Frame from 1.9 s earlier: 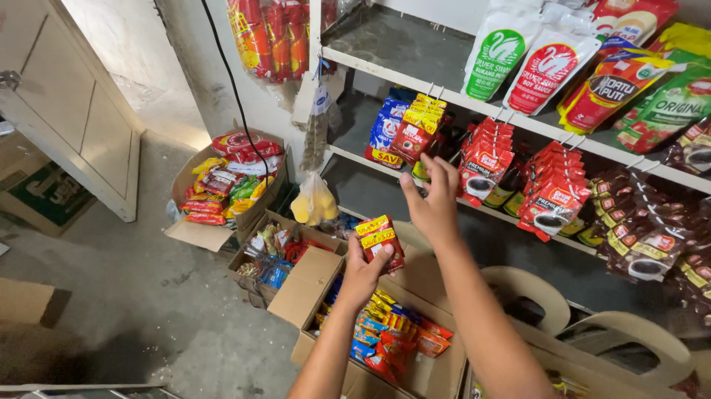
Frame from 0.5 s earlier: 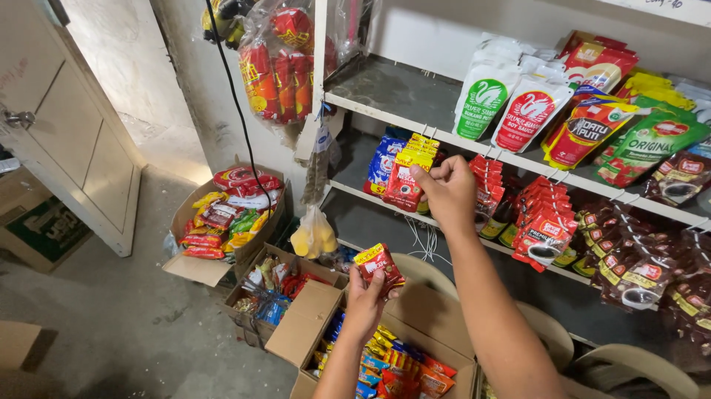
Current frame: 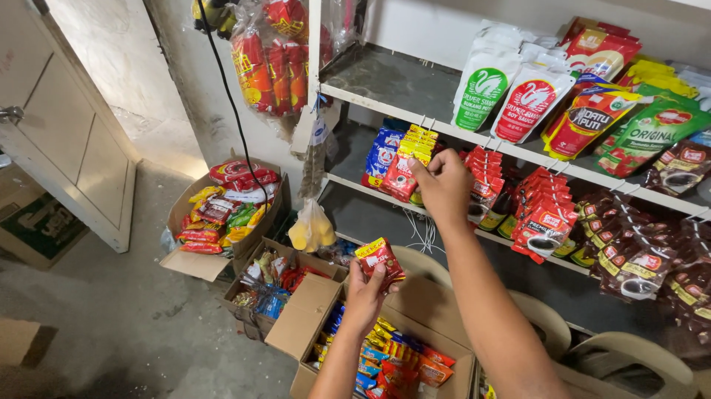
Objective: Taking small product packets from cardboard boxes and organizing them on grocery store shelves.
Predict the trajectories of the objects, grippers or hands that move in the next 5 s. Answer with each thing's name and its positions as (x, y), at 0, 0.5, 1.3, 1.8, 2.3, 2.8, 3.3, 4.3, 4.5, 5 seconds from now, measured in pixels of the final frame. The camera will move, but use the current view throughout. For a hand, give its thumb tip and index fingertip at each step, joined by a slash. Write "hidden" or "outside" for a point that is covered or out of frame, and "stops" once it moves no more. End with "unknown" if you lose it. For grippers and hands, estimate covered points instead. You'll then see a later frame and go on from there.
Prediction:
red coffee sachet with yellow top: (379, 260) (387, 249) (417, 181) (418, 180) (413, 177) (414, 159) hidden hidden hidden hidden
red Nescafe sachet: hidden hidden (392, 259) (392, 258) (391, 255) (400, 200) (406, 182) (432, 171) (447, 168) hidden
left hand: (380, 263)/(376, 250) (400, 261)/(386, 243) (392, 261)/(394, 249) (392, 260)/(394, 249) (392, 258)/(395, 249) (396, 204)/(386, 189) (394, 176)/(393, 170) (436, 192)/(436, 174) (476, 271)/(479, 257) outside
right hand: (411, 161)/(429, 171) (403, 247)/(409, 243) (432, 177)/(438, 177) (432, 174)/(438, 176) (425, 174)/(432, 176) (415, 194)/(416, 196) (421, 171)/(420, 177) (419, 273)/(437, 241) (455, 319)/(465, 299) outside

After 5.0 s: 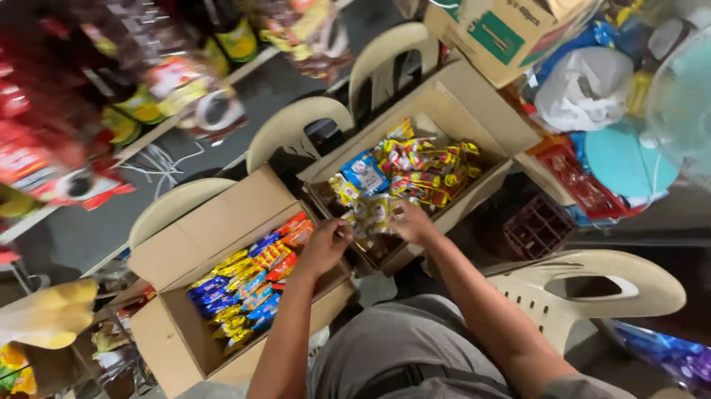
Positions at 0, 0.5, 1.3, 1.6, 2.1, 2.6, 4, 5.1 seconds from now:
left hand: (350, 237)/(347, 224) (373, 219)/(369, 213) (389, 168)/(387, 167) (421, 116)/(431, 96) (413, 131)/(399, 110) (422, 120)/(403, 88) (415, 133)/(422, 153) outside
right hand: (387, 226)/(389, 209) (432, 203)/(432, 195) (427, 158)/(410, 155) (444, 137)/(429, 99) (545, 74)/(485, 67) (446, 110)/(423, 96) (456, 120)/(430, 108) outside

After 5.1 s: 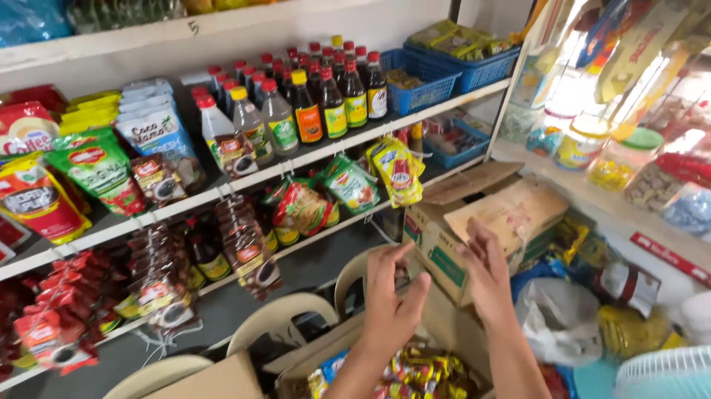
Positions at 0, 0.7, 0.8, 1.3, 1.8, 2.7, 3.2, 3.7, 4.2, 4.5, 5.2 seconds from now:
blue plastic basket of small yellow packets: (413, 81) (413, 81) (413, 81) (419, 80) (468, 84) (517, 150) (508, 257) (424, 340) (368, 273) (362, 250) (348, 255)
left hand: (422, 276)/(411, 243) (437, 112)/(422, 83) (425, 114)/(415, 89) (413, 98)/(413, 89) (454, 89)/(455, 82) (506, 202)/(460, 170) (482, 321)/(458, 268) (406, 390)/(387, 351) (357, 303)/(344, 288) (349, 255)/(342, 251) (336, 251)/(330, 252)
right hand: (462, 250)/(472, 224) (435, 114)/(449, 77) (434, 114)/(447, 77) (439, 95)/(449, 77) (482, 88)/(494, 68) (545, 215)/(573, 201) (562, 331)/(578, 317) (470, 393)/(484, 368) (394, 290)/(407, 266) (376, 248)/(386, 229) (366, 248)/(370, 234)

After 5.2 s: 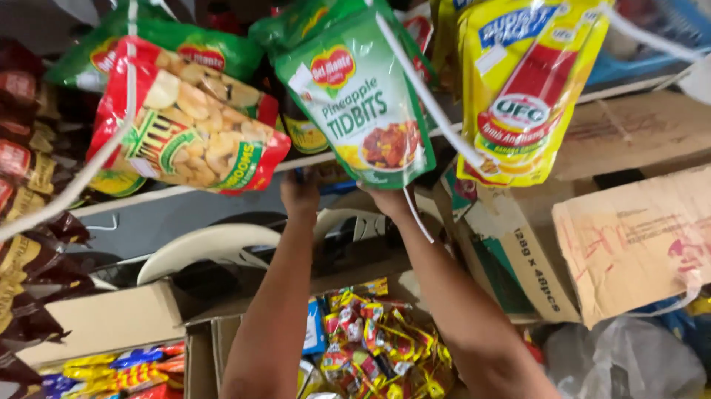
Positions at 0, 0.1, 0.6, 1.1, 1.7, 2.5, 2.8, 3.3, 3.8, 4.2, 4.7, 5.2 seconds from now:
cardboard box of mixed yellow packets and pouches: (355, 344) (355, 344) (355, 344) (358, 361) (341, 345) (328, 345) stops
yellow and brown 45 packet: hidden hidden hidden hidden hidden hidden hidden hidden hidden (347, 326) (366, 317) (364, 357)
bunch of yellow and white pouches: outside outside outside outside outside (297, 393) (296, 392) (294, 395) outside stops
left hand: (311, 167)/(304, 163) (313, 177)/(301, 180) (338, 325)/(337, 309) (340, 379)/(333, 348) (284, 308)/(283, 294) (292, 387)/(278, 374) (293, 375)/(288, 370) (284, 352)/(273, 328) (296, 358)/(291, 342) (305, 335)/(302, 317) (342, 286)/(341, 278) (304, 340)/(299, 329)
right hand: (360, 180)/(374, 154) (355, 190)/(368, 162) (399, 305)/(401, 295) (436, 344)/(443, 327) (415, 337)/(416, 326) (346, 380)/(347, 377) (339, 383)/(347, 376) (319, 379)/(323, 355) (326, 351)/(331, 337) (351, 334)/(352, 330) (355, 333)/(365, 321) (357, 368)/(357, 344)

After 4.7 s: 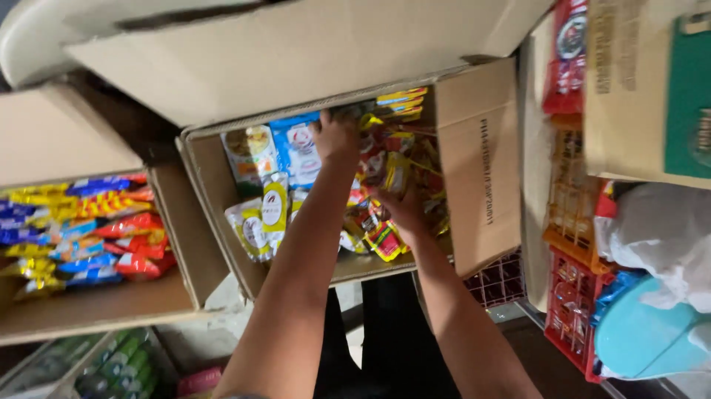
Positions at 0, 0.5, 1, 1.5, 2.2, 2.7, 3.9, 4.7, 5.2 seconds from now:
yellow and brown 45 packet: (394, 175) (392, 222) (435, 350) outside outside outside outside stops
yellow and brown 45 packet: hidden hidden (359, 381) outside outside outside (573, 393) outside (613, 18)
yellow and brown 45 packet: hidden hidden hidden hidden hidden hidden (399, 150) (450, 122) (441, 56)
left hand: (349, 131)/(349, 120) (306, 200)/(298, 187) (325, 320)/(307, 292) (419, 392)/(418, 326) (600, 340)/(541, 252) outside/(662, 180) (533, 323)/(504, 239) (588, 269)/(563, 236) (550, 116)/(516, 92)
right hand: (369, 192)/(381, 177) (375, 235)/(373, 206) (409, 316)/(388, 252) outside/(512, 381) (634, 250)/(620, 206) (627, 153)/(589, 114) (567, 228)/(514, 201) (670, 172)/(638, 152) (570, 30)/(565, 1)

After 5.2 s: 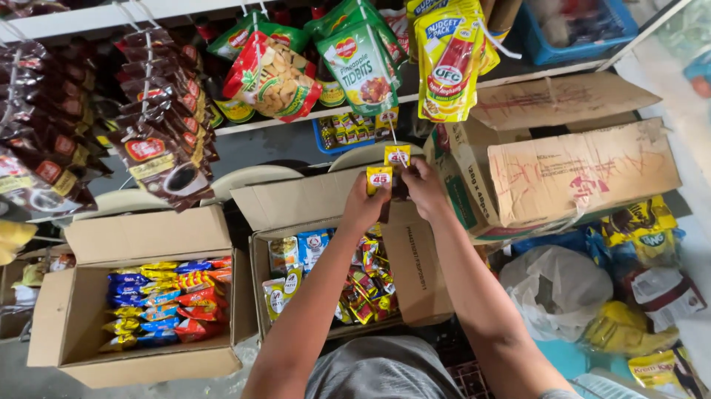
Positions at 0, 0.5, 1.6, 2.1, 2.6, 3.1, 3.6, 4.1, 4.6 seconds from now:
yellow and brown 45 packet: (398, 164) (389, 127) (381, 136) hidden hidden hidden hidden hidden hidden
yellow and brown 45 packet: (380, 183) (377, 176) (395, 182) (389, 149) (406, 141) hidden hidden hidden hidden
bunch of yellow and white pouches: (284, 292) (284, 292) (284, 292) (284, 292) (284, 292) (291, 279) (302, 281) stops
left hand: (388, 185)/(382, 181) (380, 174)/(373, 166) (396, 180)/(382, 177) (366, 250)/(363, 246) (327, 309)/(321, 312) (319, 316)/(319, 294) (300, 300)/(285, 281) (313, 322)/(301, 297) (305, 309)/(294, 300)
right hand: (402, 169)/(401, 163) (399, 138)/(408, 132) (400, 187)/(399, 181) (391, 152)/(406, 147) (368, 288)/(373, 279) (374, 281)/(384, 273) (349, 275)/(353, 272) (311, 305)/(324, 296) (305, 303)/(321, 289)

